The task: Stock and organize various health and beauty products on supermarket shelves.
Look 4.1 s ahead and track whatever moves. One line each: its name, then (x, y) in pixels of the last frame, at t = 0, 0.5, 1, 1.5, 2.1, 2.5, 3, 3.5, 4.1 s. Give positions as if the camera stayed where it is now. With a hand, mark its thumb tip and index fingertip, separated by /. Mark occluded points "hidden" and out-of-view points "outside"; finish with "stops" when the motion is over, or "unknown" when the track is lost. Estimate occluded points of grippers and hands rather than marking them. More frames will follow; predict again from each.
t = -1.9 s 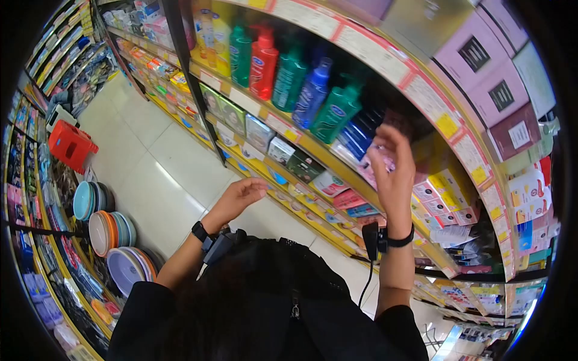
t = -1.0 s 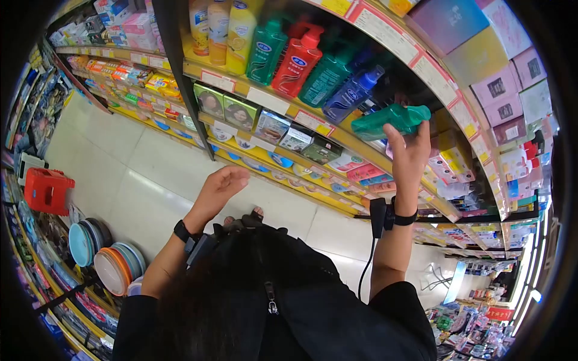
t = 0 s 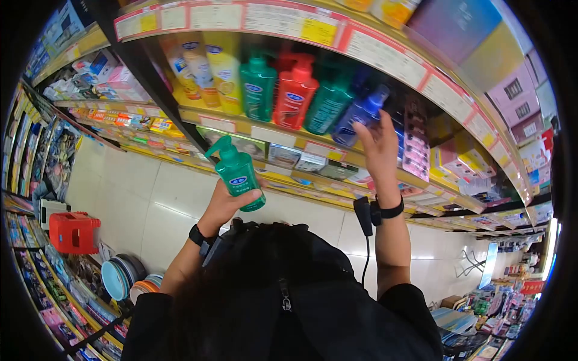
small green pump bottle: (238, 175) (209, 167) (163, 168) (156, 169) (177, 178) (213, 186) (219, 189) (214, 174) (214, 170)
blue spray bottle: (359, 117) (242, 146) (188, 154) (180, 158) (201, 167) (236, 171) (240, 173) (239, 158) (238, 154)
small green pump bottle: (257, 87) (257, 87) (257, 87) (262, 92) (330, 122) (398, 131) (387, 128) (394, 118) (394, 118)
large green pump bottle: (330, 104) (330, 104) (330, 104) (330, 104) (330, 104) (330, 104) (330, 104) (330, 104) (338, 117)
left hand: (258, 193)/(257, 175) (212, 194)/(235, 151) (162, 183)/(188, 164) (157, 187)/(181, 167) (177, 194)/(199, 175) (220, 204)/(231, 179) (229, 207)/(235, 181) (225, 191)/(232, 166) (224, 185)/(232, 165)
right hand: (352, 124)/(366, 108) (225, 164)/(240, 136) (246, 88)/(273, 61) (239, 93)/(264, 74) (319, 120)/(364, 103) (397, 127)/(417, 124) (389, 125)/(404, 118) (337, 110)/(361, 89) (330, 123)/(355, 102)

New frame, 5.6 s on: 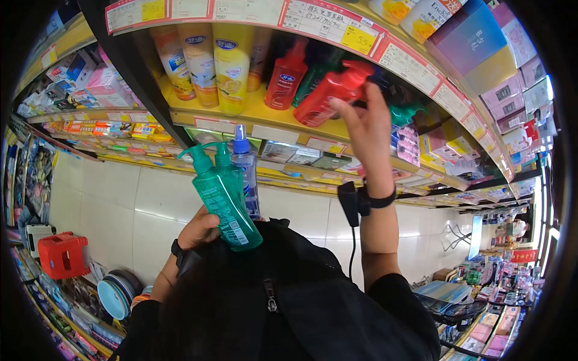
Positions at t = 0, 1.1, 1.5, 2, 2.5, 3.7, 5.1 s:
small green pump bottle: (231, 176) (235, 166) (229, 165) (230, 167) (245, 184) (241, 182) hidden
blue spray bottle: (245, 171) (249, 164) (242, 161) (242, 162) (255, 170) (276, 174) (229, 153)
large green pump bottle: (224, 199) (229, 191) (223, 189) (222, 189) (232, 201) (222, 200) (209, 181)
red pump bottle: (331, 95) (366, 103) stops
red spray bottle: (285, 78) (285, 78) (283, 81) (319, 108) (284, 184) (259, 207) (284, 82)
left hand: (213, 218)/(236, 184) (222, 207)/(243, 182) (214, 207)/(234, 178) (214, 203)/(236, 174) (216, 217)/(249, 192) (191, 199)/(266, 187) (190, 195)/(230, 175)
right hand: (329, 102)/(348, 86) (342, 110)/(360, 81) (283, 63)/(298, 45) (343, 99)/(351, 86) (289, 152)/(293, 142) (280, 149)/(289, 128) (269, 83)/(301, 66)

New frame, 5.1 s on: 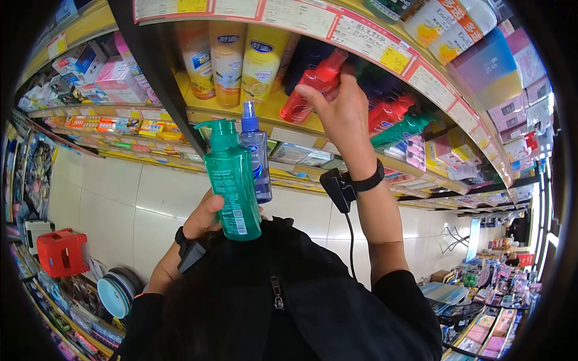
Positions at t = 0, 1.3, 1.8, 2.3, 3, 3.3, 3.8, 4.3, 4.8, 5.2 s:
small green pump bottle: hidden (285, 190) (269, 188) (272, 179) (275, 166) (258, 175) (247, 177) (251, 174) (316, 187) (334, 191)
blue spray bottle: (255, 156) (307, 170) (339, 98) (326, 98) stops
large green pump bottle: (232, 183) (266, 192) (251, 191) (255, 186) (326, 171) (375, 121) (357, 108) stops
red spray bottle: (312, 88) (290, 89) stops
left hand: (216, 198)/(250, 177) (248, 205)/(286, 188) (232, 199)/(272, 185) (237, 195)/(275, 184) (280, 191)/(279, 157) (269, 186)/(266, 165) (258, 187)/(257, 169) (261, 187)/(259, 165) (312, 217)/(317, 188) (329, 218)/(327, 187)
right hand: (298, 89)/(329, 74) (308, 165)/(314, 152) (337, 107)/(352, 90) (329, 106)/(345, 88) (327, 180)/(337, 153) (367, 133)/(387, 115) (358, 116)/(375, 101) (373, 123)/(399, 100) (323, 202)/(323, 172) (339, 206)/(340, 177)

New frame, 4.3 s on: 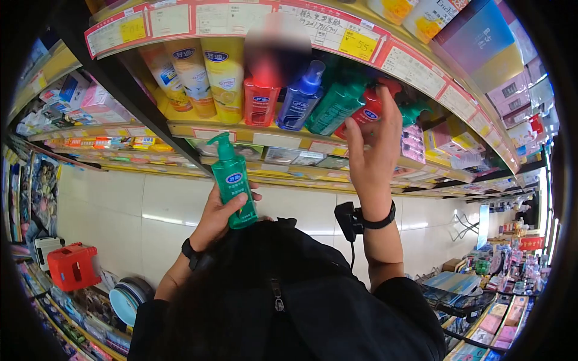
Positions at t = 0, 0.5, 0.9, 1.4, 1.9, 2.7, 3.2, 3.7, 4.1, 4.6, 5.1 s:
small green pump bottle: (233, 183) (297, 193) (317, 196) (232, 184) (201, 179) (216, 181) (219, 182) (223, 182) (226, 181) (233, 180) (246, 184)
small green pump bottle: (409, 116) (409, 116) (409, 116) (409, 116) (409, 116) (409, 116) (409, 116) (409, 116) (409, 116) (398, 127) (394, 126)
left hand: (244, 195)/(242, 173) (295, 225)/(301, 193) (315, 224)/(313, 190) (248, 211)/(241, 184) (217, 192)/(213, 176) (234, 196)/(228, 178) (237, 197)/(232, 179) unknown
right hand: (352, 120)/(378, 91) (303, 209)/(303, 177) (321, 213)/(320, 182) (348, 123)/(350, 97) (366, 105)/(373, 87) (345, 83)/(356, 87) (370, 86)/(381, 93) (380, 92)/(389, 91) (379, 95)/(388, 101) (407, 110)/(422, 110) (408, 112)/(421, 100)

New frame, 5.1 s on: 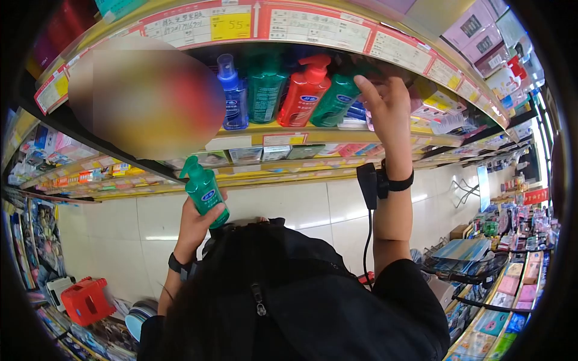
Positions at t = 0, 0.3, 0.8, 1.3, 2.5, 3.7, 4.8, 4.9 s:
small green pump bottle: (205, 192) (205, 195) (207, 196) (260, 179) (343, 100) stops
small green pump bottle: (337, 99) (333, 98) (328, 93) (332, 85) hidden hidden hidden hidden
left hand: (223, 205)/(218, 190) (224, 209)/(220, 192) (225, 209)/(221, 192) (269, 205)/(264, 177) (208, 233)/(203, 227) (221, 278)/(219, 280) (217, 220)/(214, 214) (210, 228)/(207, 222)
right hand: (354, 81)/(371, 65) (346, 78)/(361, 65) (338, 74)/(349, 57) (311, 169)/(315, 135) (365, 99)/(365, 82) (353, 104)/(355, 90) (378, 138)/(389, 118) (364, 136)/(374, 115)

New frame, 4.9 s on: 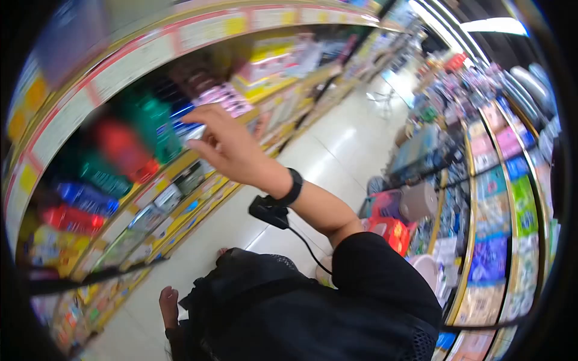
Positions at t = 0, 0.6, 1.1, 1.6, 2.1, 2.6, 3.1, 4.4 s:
left hand: (175, 293)/(171, 288) (199, 358)/(200, 358) outside outside outside outside unknown
right hand: (192, 149)/(185, 123) (64, 305)/(52, 299) unknown

